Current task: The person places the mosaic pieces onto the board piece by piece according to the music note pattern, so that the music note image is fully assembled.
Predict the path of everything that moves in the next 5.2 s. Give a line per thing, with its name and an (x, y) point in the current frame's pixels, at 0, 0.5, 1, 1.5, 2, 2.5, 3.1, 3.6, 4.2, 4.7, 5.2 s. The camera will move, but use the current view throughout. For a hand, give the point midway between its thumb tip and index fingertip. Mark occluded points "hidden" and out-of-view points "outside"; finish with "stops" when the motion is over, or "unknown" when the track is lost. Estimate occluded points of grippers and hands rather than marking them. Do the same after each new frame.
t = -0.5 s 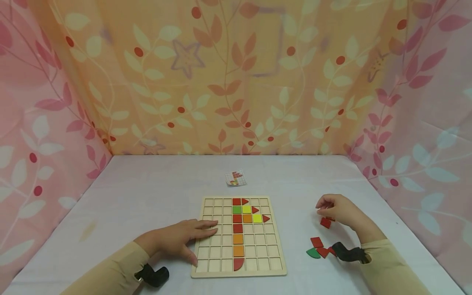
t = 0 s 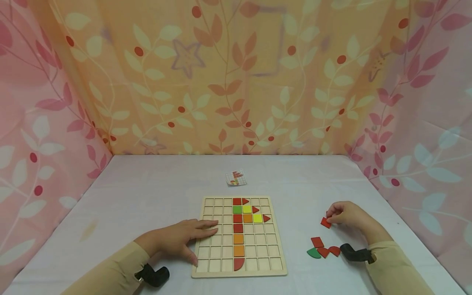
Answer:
red square tile: (326, 223) (325, 222) (323, 223) (294, 212) (259, 224) (232, 242) (227, 251) stops
right hand: (328, 221) (326, 225) (324, 224) (293, 212) (257, 224) (232, 240) (226, 250) (227, 253) (260, 231) (307, 233) (319, 245)

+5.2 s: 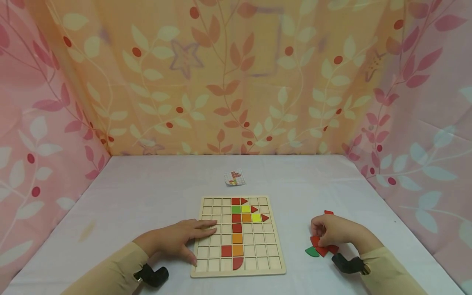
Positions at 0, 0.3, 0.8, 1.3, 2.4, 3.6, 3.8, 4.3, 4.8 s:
red square tile: (316, 241) (315, 239) (278, 232) (238, 243) (226, 264) stops
right hand: (317, 243) (316, 242) (277, 232) (236, 246) (224, 262) (226, 266) (225, 267) (228, 264) (269, 240)

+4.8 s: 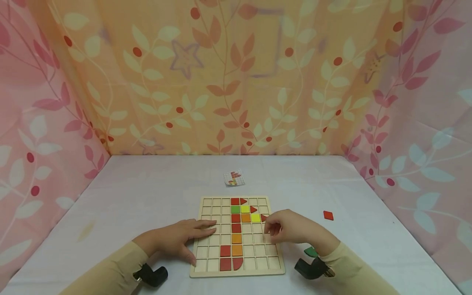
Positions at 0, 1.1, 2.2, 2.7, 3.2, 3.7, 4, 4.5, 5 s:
green quarter-circle tile: (311, 252) (310, 253) (261, 230) (234, 234) (228, 240) stops
right hand: (268, 240) (312, 256) (261, 232) (233, 236) (227, 240) (225, 243) (224, 243) (224, 241) (240, 227)

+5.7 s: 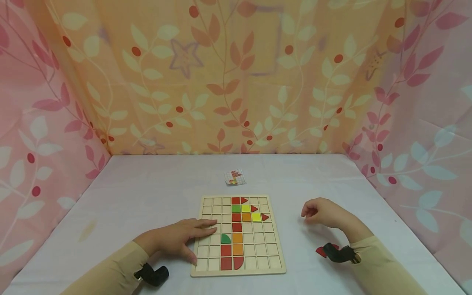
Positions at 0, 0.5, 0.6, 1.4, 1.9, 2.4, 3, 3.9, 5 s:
red quarter-circle tile: (321, 252) (321, 252) (321, 251) (317, 251) (317, 251) (315, 237) (301, 233) (226, 230) (216, 239)
right hand: (304, 222) (324, 248) (325, 251) (320, 254) (320, 254) (317, 241) (300, 232) (226, 230) (214, 237)

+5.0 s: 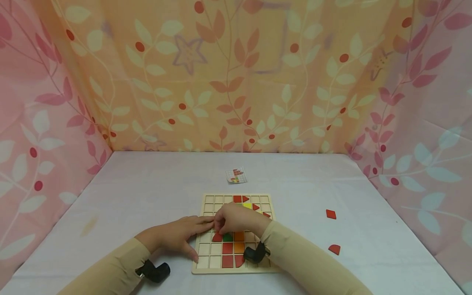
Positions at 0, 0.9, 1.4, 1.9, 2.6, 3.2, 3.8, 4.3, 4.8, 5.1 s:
red square tile: (331, 214) (331, 214) (331, 214) (331, 214) (331, 214) (304, 207) (250, 215) (221, 237) (217, 245) (216, 249)
right hand: (216, 235) (234, 223) (281, 204) (325, 206) (331, 217) (303, 210) (249, 216) (221, 237) (217, 244) (214, 248)

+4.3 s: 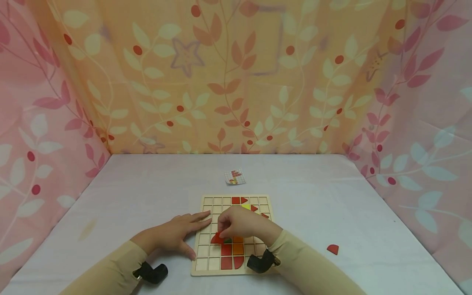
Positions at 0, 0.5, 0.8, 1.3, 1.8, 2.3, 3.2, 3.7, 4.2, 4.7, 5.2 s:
red square tile: (220, 238) (215, 247) stops
red quarter-circle tile: (333, 249) (333, 249) (333, 249) (333, 249) (333, 249) (333, 249) (333, 250) (333, 251) (306, 241) (269, 230) (240, 235)
right hand: (219, 238) (215, 245) (213, 249) (216, 248) (239, 233) (283, 223) (334, 250) (335, 255) (306, 246) (264, 236) (239, 235)

